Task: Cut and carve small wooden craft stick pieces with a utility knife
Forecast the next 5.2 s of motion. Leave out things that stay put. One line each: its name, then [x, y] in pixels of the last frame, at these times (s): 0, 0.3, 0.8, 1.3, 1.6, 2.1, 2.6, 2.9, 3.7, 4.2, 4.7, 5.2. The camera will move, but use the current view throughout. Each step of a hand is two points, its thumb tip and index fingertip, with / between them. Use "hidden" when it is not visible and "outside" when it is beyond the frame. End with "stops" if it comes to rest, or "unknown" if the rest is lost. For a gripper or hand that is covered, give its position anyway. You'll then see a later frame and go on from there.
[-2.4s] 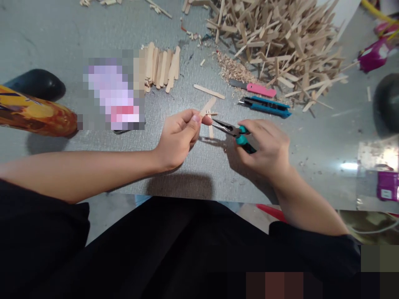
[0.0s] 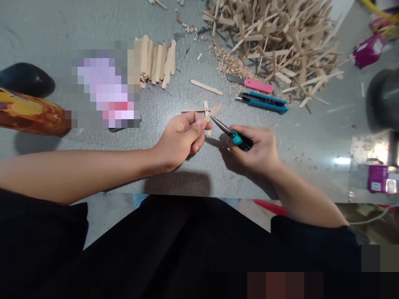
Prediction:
teal-handled needle-nose pliers: [234, 136] [236, 135] [237, 142] [239, 136] [238, 131] [239, 138] [245, 140] [240, 129] [238, 134] stops
wooden craft stick: [208, 117] [210, 118] [215, 118] [211, 115] [209, 115] [211, 115] [208, 100] [207, 104] [212, 113] [211, 112] [210, 109] [210, 109]
left hand: [217, 112]/[206, 130] [214, 118]/[209, 134] [226, 125]/[209, 136] [221, 117]/[210, 128] [219, 111]/[210, 127] [215, 120]/[206, 126] [214, 102]/[202, 116] [215, 105]/[204, 118] [223, 115]/[208, 123] [223, 113]/[209, 121] [216, 109]/[208, 120] [217, 109]/[209, 118]
right hand: [227, 142]/[226, 141] [229, 143]/[228, 138] [229, 151]/[226, 143] [237, 145]/[232, 138] [239, 142]/[237, 130] [230, 150]/[235, 153] [238, 152]/[237, 154] [236, 140]/[233, 130] [234, 142]/[231, 136] stops

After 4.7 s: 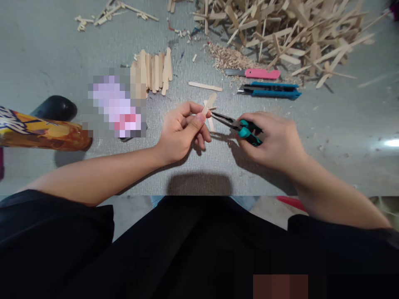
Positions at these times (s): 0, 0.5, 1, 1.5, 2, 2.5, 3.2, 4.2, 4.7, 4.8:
teal-handled needle-nose pliers: [241, 127] [240, 128] [242, 130] [241, 130] [245, 136] [242, 133] [241, 123] [242, 123] [242, 130] [242, 131]
wooden craft stick: [206, 108] [207, 108] [208, 113] [208, 113] [211, 116] [209, 111] [209, 114] [206, 109] [210, 111] [210, 112]
left hand: [211, 108]/[208, 119] [212, 108]/[208, 118] [217, 113]/[209, 122] [219, 115]/[209, 120] [216, 122]/[213, 115] [214, 111]/[210, 109] [213, 113]/[206, 114] [210, 106]/[204, 114] [212, 109]/[206, 114] [213, 110]/[207, 114]
right hand: [240, 138]/[236, 130] [241, 139]/[236, 132] [238, 139]/[236, 139] [238, 138]/[235, 140] [233, 149]/[236, 150] [236, 144]/[241, 147] [240, 135]/[237, 120] [244, 134]/[235, 124] [239, 140]/[234, 137] [238, 141]/[234, 137]

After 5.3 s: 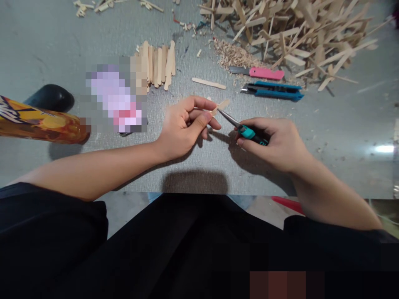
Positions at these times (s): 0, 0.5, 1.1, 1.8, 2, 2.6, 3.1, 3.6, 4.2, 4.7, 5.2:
teal-handled needle-nose pliers: [244, 130] [243, 130] [243, 131] [241, 135] [246, 131] [240, 132] [240, 127] [243, 138] [242, 126] [248, 119] [247, 125]
wooden craft stick: [216, 110] [214, 110] [214, 111] [214, 116] [215, 115] [212, 112] [210, 111] [213, 111] [208, 104] [207, 106] [212, 114]
left hand: [220, 110]/[213, 112] [220, 109]/[214, 112] [220, 108]/[212, 119] [222, 112]/[207, 127] [218, 113]/[208, 126] [216, 110]/[207, 125] [211, 107]/[205, 122] [214, 110]/[207, 123] [208, 104]/[204, 118] [210, 106]/[209, 114] [215, 110]/[206, 117]
right hand: [238, 141]/[234, 136] [237, 140]/[234, 137] [237, 139]/[234, 138] [233, 147]/[233, 145] [239, 140]/[235, 140] [234, 142]/[238, 148] [236, 140]/[237, 135] [231, 152]/[231, 149] [239, 136]/[237, 131] [245, 131]/[240, 118] [242, 135]/[237, 127]

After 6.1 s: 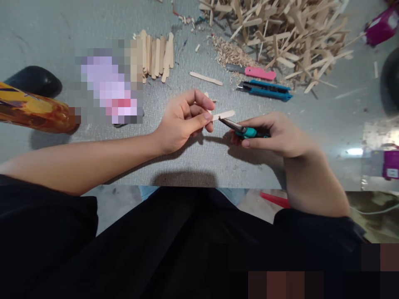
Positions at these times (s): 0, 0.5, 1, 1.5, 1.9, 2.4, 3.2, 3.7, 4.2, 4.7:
wooden craft stick: [218, 117] [219, 108] [217, 109] [216, 107] [217, 110] [215, 115] [216, 116] [217, 119] [216, 121] [217, 115]
left hand: [224, 110]/[209, 112] [222, 105]/[208, 113] [222, 103]/[208, 111] [218, 103]/[205, 112] [219, 108]/[207, 114] [221, 116]/[204, 123] [222, 115]/[205, 122] [224, 123]/[204, 126] [224, 125]/[201, 128] [224, 126]/[206, 125]
right hand: [237, 146]/[230, 139] [234, 136]/[231, 129] [236, 135]/[231, 129] [238, 134]/[231, 126] [234, 141]/[230, 134] [229, 149]/[230, 146] [230, 147]/[234, 146] [236, 148]/[236, 148] [233, 154]/[236, 150] [235, 150]/[232, 145]

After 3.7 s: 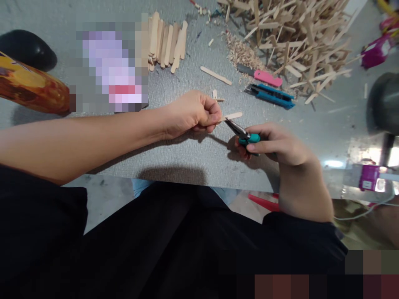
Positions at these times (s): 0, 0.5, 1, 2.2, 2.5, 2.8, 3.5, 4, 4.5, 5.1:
teal-handled needle-nose pliers: [247, 138] [247, 139] [247, 136] [241, 135] [242, 136] [244, 136] [238, 134] [238, 127] [261, 109] [248, 119]
wooden craft stick: [226, 118] [225, 119] [227, 113] [228, 102] [229, 103] [229, 105] [222, 101] [216, 102] [211, 97] [209, 99]
left hand: [232, 123]/[211, 124] [233, 125]/[209, 125] [233, 126]/[215, 123] [236, 101]/[216, 111] [238, 104]/[218, 112] [239, 104]/[217, 114] [228, 98]/[211, 111] [217, 102]/[204, 112] [214, 101]/[202, 112] [213, 101]/[213, 108]
right hand: [241, 149]/[239, 149] [237, 154]/[239, 151] [239, 151]/[236, 146] [232, 148]/[231, 146] [231, 147]/[233, 150] [232, 147]/[232, 149] [225, 141]/[228, 145] [230, 135]/[237, 141] [248, 121]/[256, 121] [238, 130]/[239, 124]

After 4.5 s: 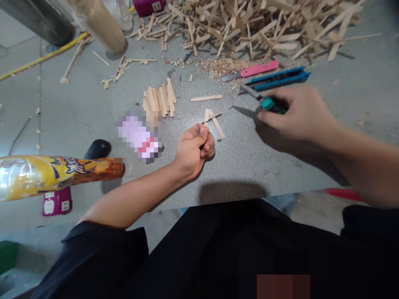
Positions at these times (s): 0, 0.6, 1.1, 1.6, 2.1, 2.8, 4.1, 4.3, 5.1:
teal-handled needle-nose pliers: [266, 101] [255, 119] [254, 126] [256, 136] [257, 138] [256, 138] [263, 136] [264, 137] [266, 109]
wooden craft stick: [206, 121] [204, 125] [214, 122] [222, 129] [223, 132] [221, 130] [226, 132] [227, 133] [199, 114]
left hand: [211, 122]/[204, 136] [210, 123]/[210, 131] [213, 117]/[212, 130] [222, 126]/[216, 133] [223, 130]/[216, 137] [226, 123]/[215, 137] [231, 127]/[221, 134] [233, 128]/[222, 136] [199, 110]/[197, 123]
right hand: [258, 118]/[266, 115] [250, 133]/[247, 127] [250, 138]/[247, 134] [248, 150]/[249, 149] [249, 153]/[250, 152] [245, 152]/[245, 150] [256, 153]/[253, 149] [257, 153]/[255, 151] [262, 124]/[263, 116]

